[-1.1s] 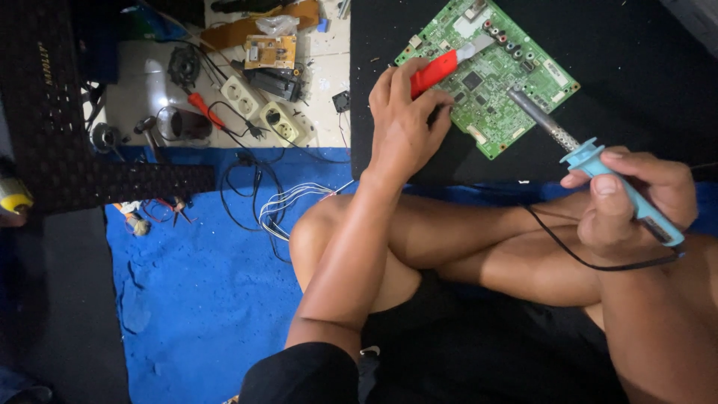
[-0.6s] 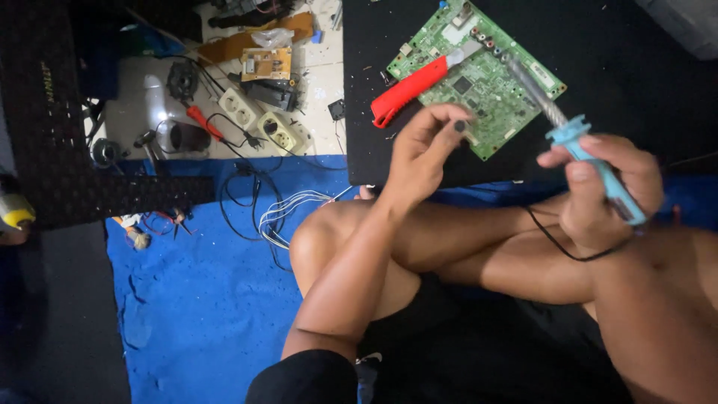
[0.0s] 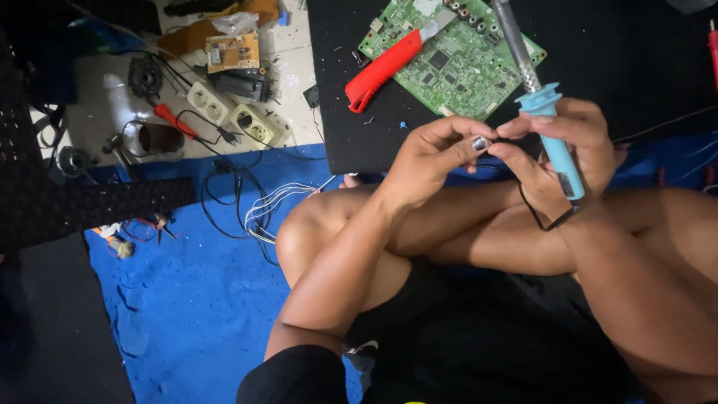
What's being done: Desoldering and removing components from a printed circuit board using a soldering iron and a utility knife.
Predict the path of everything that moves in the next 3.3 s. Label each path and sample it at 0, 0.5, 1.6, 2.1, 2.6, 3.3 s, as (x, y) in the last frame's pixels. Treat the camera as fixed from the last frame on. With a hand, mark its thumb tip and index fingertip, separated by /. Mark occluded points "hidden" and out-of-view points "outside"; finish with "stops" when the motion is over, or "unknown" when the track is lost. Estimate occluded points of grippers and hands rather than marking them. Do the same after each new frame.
light blue soldering iron: (541, 105) (534, 111) (548, 109) (583, 104) (556, 114) (551, 119)
small electronic component: (481, 143) (482, 143) (497, 143) (494, 144) (495, 149) (493, 154)
left hand: (478, 144)/(490, 137) (476, 145)/(486, 132) (483, 150)/(488, 143) (479, 152)/(484, 143) (477, 155)/(484, 141) (481, 161)/(485, 148)
right hand: (493, 147)/(543, 124) (489, 147)/(535, 129) (498, 150)/(552, 127) (528, 145)/(554, 139) (503, 157)/(540, 156) (500, 159)/(530, 164)

